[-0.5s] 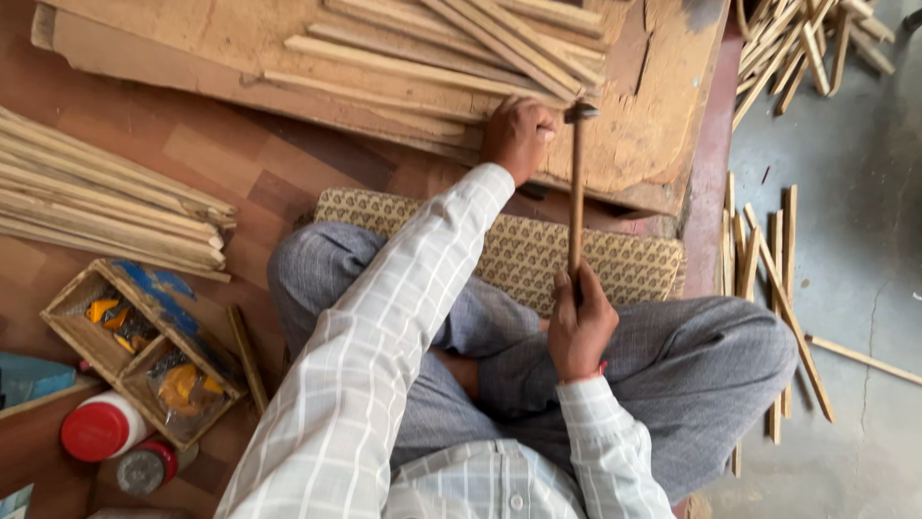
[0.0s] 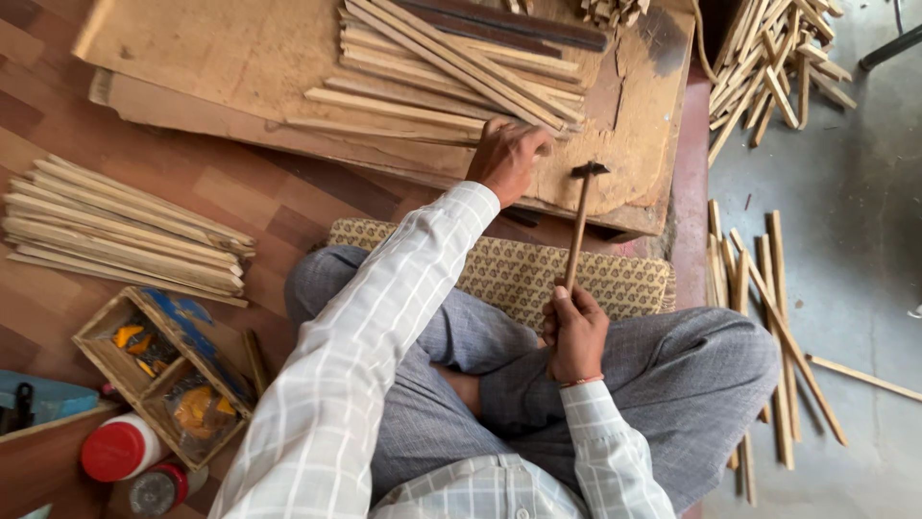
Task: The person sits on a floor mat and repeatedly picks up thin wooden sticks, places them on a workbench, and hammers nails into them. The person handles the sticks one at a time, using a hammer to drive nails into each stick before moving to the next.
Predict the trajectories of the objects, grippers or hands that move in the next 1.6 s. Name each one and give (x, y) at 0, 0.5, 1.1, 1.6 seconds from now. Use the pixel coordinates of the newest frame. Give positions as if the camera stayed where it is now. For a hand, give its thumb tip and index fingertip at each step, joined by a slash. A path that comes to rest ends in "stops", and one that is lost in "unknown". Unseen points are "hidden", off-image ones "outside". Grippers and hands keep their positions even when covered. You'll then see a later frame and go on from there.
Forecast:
thin wooden stick: (406, 134) (420, 95) (418, 134) hidden
left hand: (542, 147)/(544, 150) (275, 16)/(266, 21) (254, 137)/(230, 131) (181, 338)/(177, 327)

